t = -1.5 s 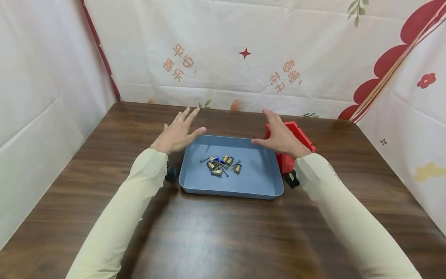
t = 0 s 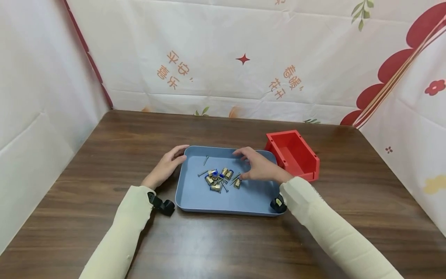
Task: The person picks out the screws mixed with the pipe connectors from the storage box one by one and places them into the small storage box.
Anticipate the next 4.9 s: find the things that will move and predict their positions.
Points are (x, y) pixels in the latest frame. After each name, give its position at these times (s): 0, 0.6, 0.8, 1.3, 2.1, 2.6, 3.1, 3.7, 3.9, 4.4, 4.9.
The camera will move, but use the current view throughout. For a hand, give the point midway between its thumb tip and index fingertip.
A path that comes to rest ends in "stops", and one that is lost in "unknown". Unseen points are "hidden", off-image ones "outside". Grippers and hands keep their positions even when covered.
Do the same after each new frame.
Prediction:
long metal screw: (236, 177) (236, 177) (236, 177) (236, 177) (233, 178) (237, 176) (242, 170) (254, 164) (260, 160) (273, 155) (286, 150)
right hand: (243, 166) (242, 168) (242, 169) (242, 173) (243, 176) (246, 173) (250, 169) (263, 162) (269, 159) (283, 156) (297, 152)

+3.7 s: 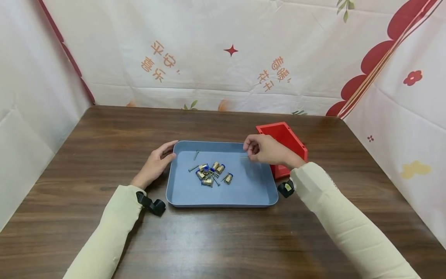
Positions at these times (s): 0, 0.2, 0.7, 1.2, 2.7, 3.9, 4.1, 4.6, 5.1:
long metal screw: (245, 157) (251, 153) (264, 148) (276, 143) hidden hidden hidden hidden hidden
right hand: (254, 155) (260, 152) (274, 149) (286, 144) (288, 143) (270, 137) (266, 139) (252, 145) (243, 150)

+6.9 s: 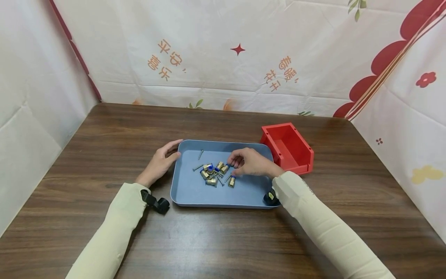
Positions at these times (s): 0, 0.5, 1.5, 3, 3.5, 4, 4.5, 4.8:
long metal screw: (228, 178) (228, 178) (228, 177) (224, 173) (224, 172) (230, 166) (235, 160) (240, 156)
right hand: (237, 170) (237, 171) (233, 171) (234, 173) (235, 172) (240, 167) (244, 162) (248, 157)

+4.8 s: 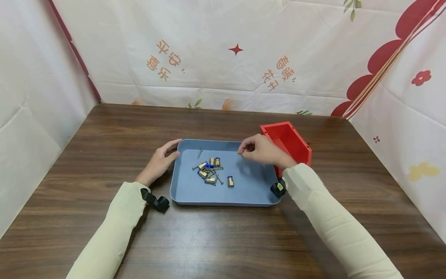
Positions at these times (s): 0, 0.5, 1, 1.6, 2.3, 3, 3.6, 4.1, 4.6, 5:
long metal screw: (238, 154) (248, 147) (261, 142) (275, 140) (279, 142) hidden hidden hidden hidden hidden
right hand: (247, 155) (258, 149) (271, 143) (287, 141) (290, 143) (287, 143) (287, 142) (283, 137) (274, 134) (266, 137)

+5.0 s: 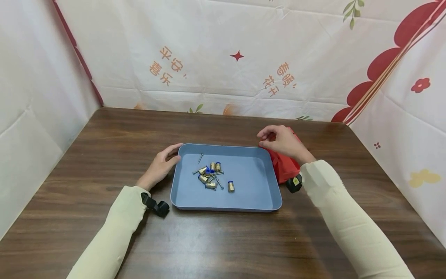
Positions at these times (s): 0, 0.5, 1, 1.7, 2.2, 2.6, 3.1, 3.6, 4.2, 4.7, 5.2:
right hand: (267, 141) (258, 146) (251, 149) (238, 161) (232, 167) (230, 171) (228, 173) stops

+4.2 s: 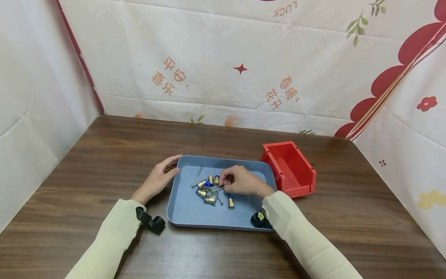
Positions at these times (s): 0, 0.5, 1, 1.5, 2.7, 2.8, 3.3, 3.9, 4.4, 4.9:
long metal screw: (218, 189) (218, 188) (219, 188) (219, 187) (240, 168) (243, 166) (261, 160) (271, 160) (279, 161) (282, 163)
right hand: (229, 188) (228, 187) (228, 187) (228, 186) (249, 170) (253, 167) (272, 161) (281, 162) (290, 163) (294, 166)

